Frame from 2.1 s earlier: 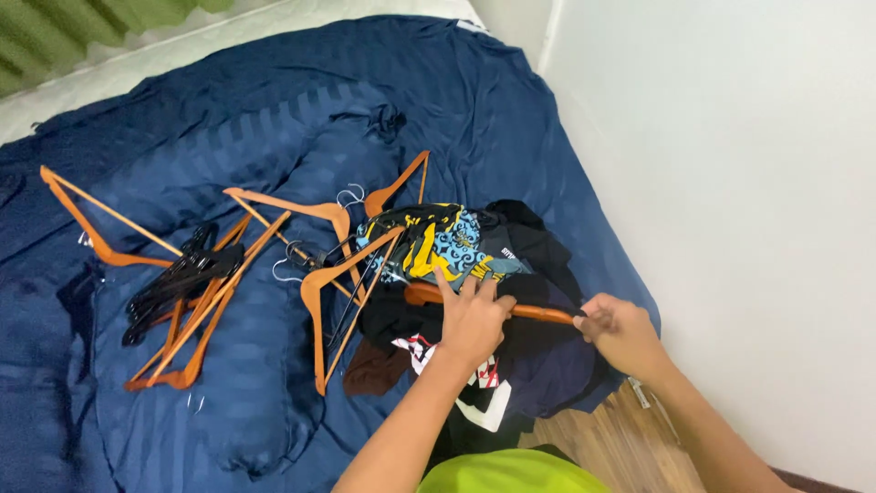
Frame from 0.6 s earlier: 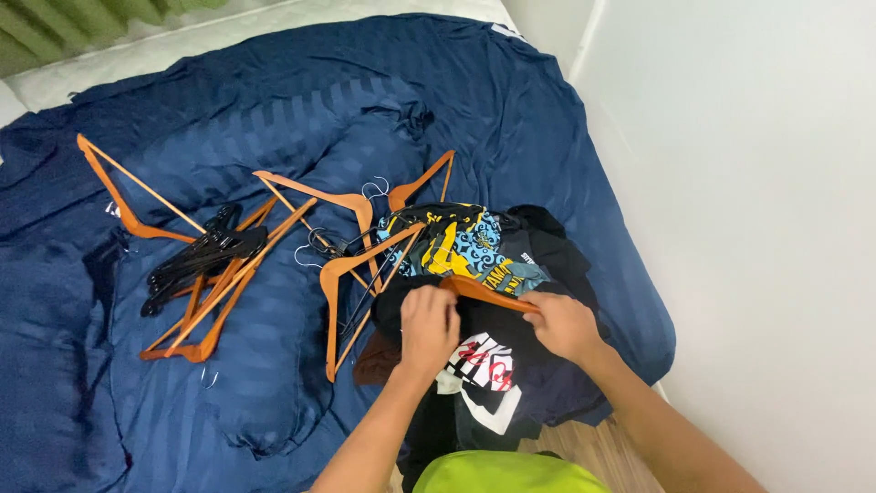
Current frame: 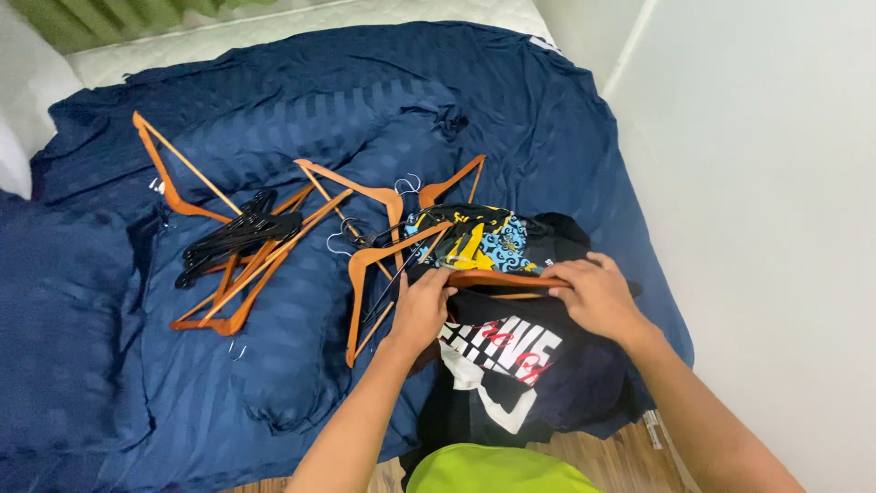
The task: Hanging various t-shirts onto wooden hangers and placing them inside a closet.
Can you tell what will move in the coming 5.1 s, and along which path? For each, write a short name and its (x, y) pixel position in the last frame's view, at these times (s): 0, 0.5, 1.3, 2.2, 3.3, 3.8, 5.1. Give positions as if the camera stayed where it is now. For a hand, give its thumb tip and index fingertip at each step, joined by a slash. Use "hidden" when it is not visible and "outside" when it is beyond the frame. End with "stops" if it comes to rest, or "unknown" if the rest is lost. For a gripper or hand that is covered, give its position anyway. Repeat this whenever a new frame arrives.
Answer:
wooden hanger: (504, 279) (505, 252) (512, 222) (462, 234) (389, 253) (406, 274) (220, 242)
black t-shirt with white and red lettering: (500, 345) (489, 349) (433, 333) (380, 366) (389, 358) (422, 352) (336, 344)
left hand: (448, 292)/(452, 270) (454, 279)/(444, 254) (341, 274)/(340, 263) (338, 315)/(336, 280) (346, 279)/(343, 257) (371, 288)/(362, 269) (172, 287)/(146, 265)
right hand: (552, 293)/(546, 278) (524, 268)/(534, 248) (536, 247)/(551, 221) (480, 255)/(483, 221) (539, 264)/(540, 221) (567, 211)/(559, 199) (596, 121)/(586, 102)

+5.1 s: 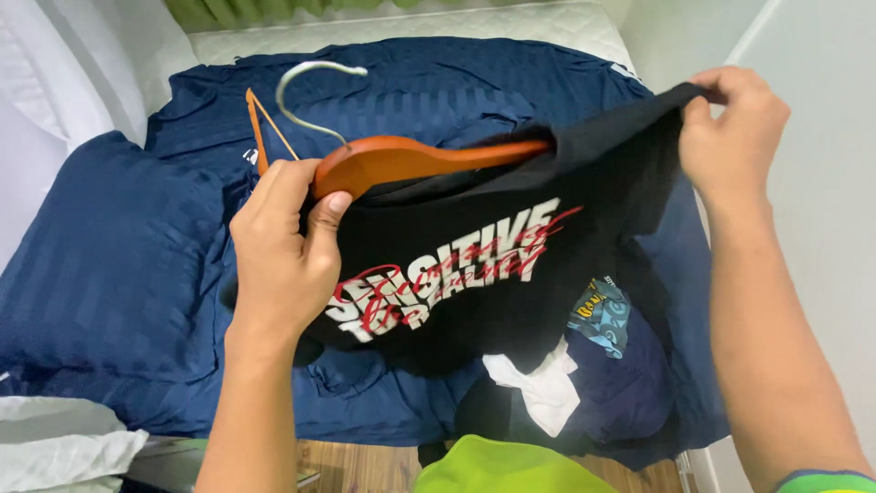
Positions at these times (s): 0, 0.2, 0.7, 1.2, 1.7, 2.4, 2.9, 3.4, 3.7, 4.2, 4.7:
wooden hanger: (386, 160) (392, 162) (433, 191) (478, 211) (490, 204) (536, 169) (551, 151) (562, 111) (499, 98) (412, 209) (442, 257)
black t-shirt with white and red lettering: (452, 267) (443, 282) (437, 301) (462, 305) (475, 306) (491, 292) (460, 297) (476, 283) (450, 282) (411, 320) (425, 330)
left hand: (345, 190)/(333, 168) (354, 194)/(339, 175) (397, 212)/(391, 189) (445, 233)/(442, 211) (420, 257)/(410, 237) (392, 252)/(393, 236) (407, 240)/(408, 204) (416, 195)/(407, 160) (381, 182)/(370, 154) (346, 271)/(339, 251) (375, 295)/(373, 278)
right hand: (697, 114)/(689, 96) (626, 144)/(624, 109) (544, 211)/(536, 158) (502, 246)/(493, 210) (518, 224)/(514, 206) (559, 192)/(557, 167) (568, 184)/(562, 162) (578, 148)/(573, 119) (527, 138)/(522, 105) (474, 235)/(469, 216) (519, 279)/(518, 251)

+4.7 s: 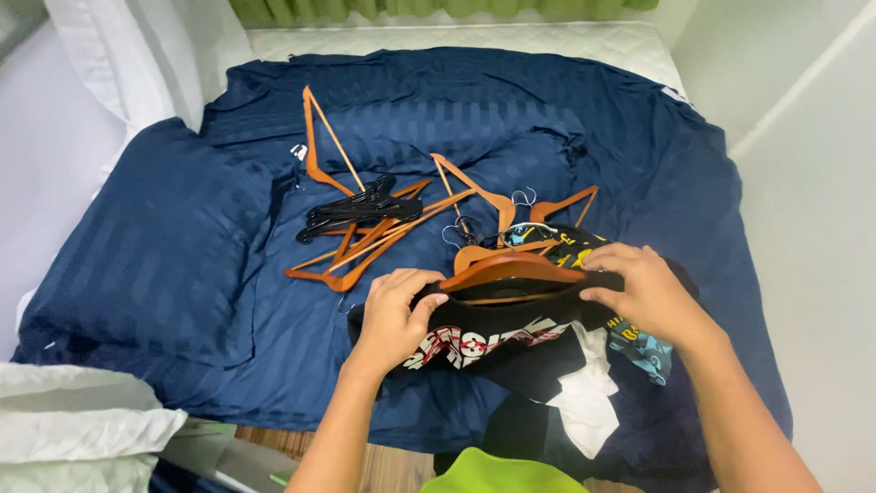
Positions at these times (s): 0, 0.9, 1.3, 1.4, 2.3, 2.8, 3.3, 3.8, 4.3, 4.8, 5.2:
wooden hanger: (509, 267) (415, 290) (483, 383) (489, 413) outside outside outside outside outside outside outside
black t-shirt with white and red lettering: (486, 340) (459, 377) (516, 445) (517, 464) outside outside outside outside outside outside outside
left hand: (441, 299)/(439, 282) (341, 357)/(336, 333) (412, 470)/(400, 443) outside/(415, 475) outside outside outside outside outside outside outside
right hand: (585, 296)/(585, 267) (534, 271)/(525, 245) (584, 357)/(574, 332) (591, 374)/(583, 350) outside outside outside outside outside outside outside

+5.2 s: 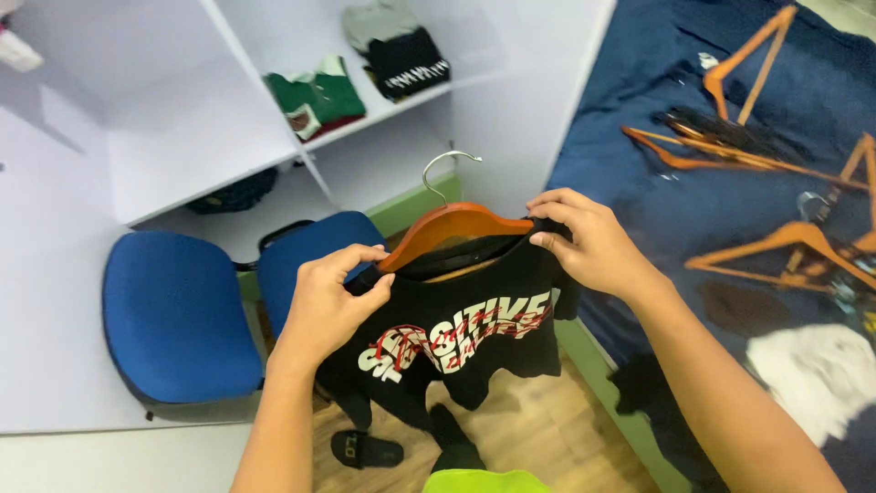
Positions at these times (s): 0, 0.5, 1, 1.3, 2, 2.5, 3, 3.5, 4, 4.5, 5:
wooden hanger: (458, 222) (376, 162) (284, 137) (204, 100) (122, 74) (50, 52) (62, 56) (102, 76) (41, 5) outside outside
black t-shirt with white and red lettering: (458, 333) (394, 252) (312, 231) (249, 208) (180, 165) (104, 140) (97, 109) (96, 90) (42, 25) outside outside
left hand: (389, 280)/(380, 254) (331, 237)/(316, 221) (249, 218)/(232, 210) (168, 190)/(147, 178) (91, 152)/(81, 142) (47, 140)/(29, 134) (57, 124)/(48, 124) (108, 128)/(97, 130) (85, 66)/(71, 68) (83, 33)/(73, 38) outside
right hand: (535, 239)/(532, 213) (446, 164)/(439, 141) (354, 136)/(343, 114) (288, 105)/(279, 87) (217, 77)/(208, 59) (140, 47)/(127, 35) (118, 27)/(99, 7) (150, 47)/(116, 29) (83, 7)/outside (55, 6)/outside outside

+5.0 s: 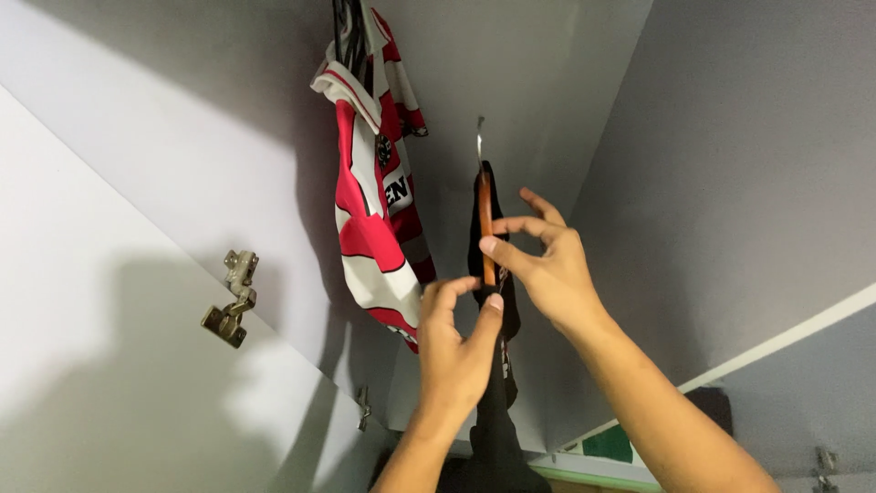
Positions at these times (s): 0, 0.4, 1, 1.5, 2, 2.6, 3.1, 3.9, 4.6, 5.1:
wooden hanger: (486, 219) (470, 132) (458, 108) (459, 104) (420, 61) (420, 61) (420, 61) hidden hidden hidden
black t-shirt with white and red lettering: (493, 349) (503, 347) (495, 345) (503, 321) (445, 195) (439, 201) (433, 185) (433, 185) (424, 187) (429, 196)
red and white striped polo shirt: (376, 205) (376, 205) (376, 205) (376, 205) (376, 205) (376, 205) (369, 174) (371, 194) (373, 187) (379, 196)
left hand: (496, 300)/(477, 286) (495, 230)/(474, 220) (482, 184)/(463, 184) (497, 212)/(457, 190) (466, 267)/(436, 251) (445, 292)/(430, 293) (409, 235)/(376, 231) (385, 264)/(373, 268) (399, 284)/(390, 290) (395, 286)/(381, 269)
right hand: (485, 247)/(489, 234) (479, 160)/(474, 159) (465, 127)/(456, 129) (475, 151)/(474, 139) (479, 276)/(478, 255) (472, 306)/(467, 294) (445, 246)/(467, 231) (456, 243)/(465, 235) (461, 273)/(467, 265) (464, 285)/(467, 283)

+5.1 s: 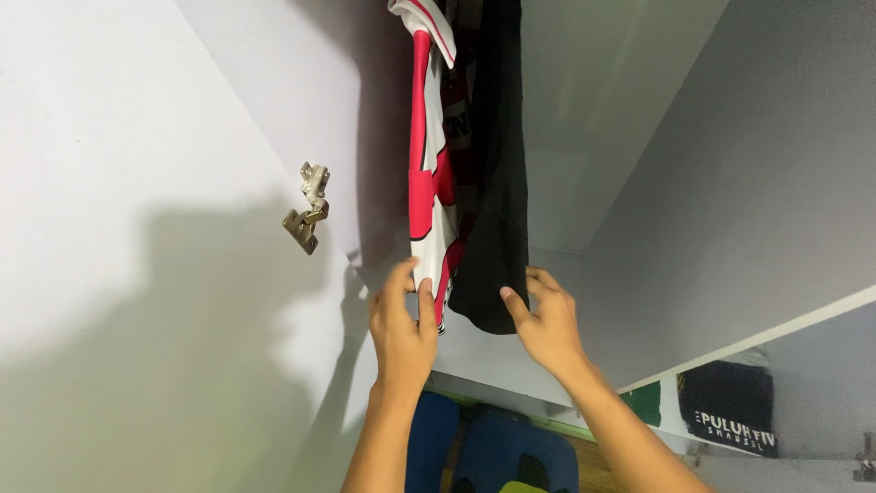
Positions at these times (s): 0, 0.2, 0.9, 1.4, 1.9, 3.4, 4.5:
black t-shirt with white and red lettering: (495, 185) (481, 182) (475, 174) (476, 170) (493, 175) (491, 163) (491, 163)
red and white striped polo shirt: (430, 171) (427, 163) (428, 148) (419, 147) (429, 155) (419, 163) (419, 163)
left hand: (426, 282)/(413, 259) (435, 284)/(433, 268) (438, 298)/(427, 292) (419, 310)/(411, 300) (414, 319)/(407, 307) (463, 372)/(445, 331) (451, 360)/(436, 321)
right hand: (504, 290)/(505, 285) (489, 294)/(492, 290) (464, 328)/(465, 315) (470, 319)/(475, 309) (483, 328)/(486, 317) (507, 387)/(518, 344) (491, 370)/(497, 327)

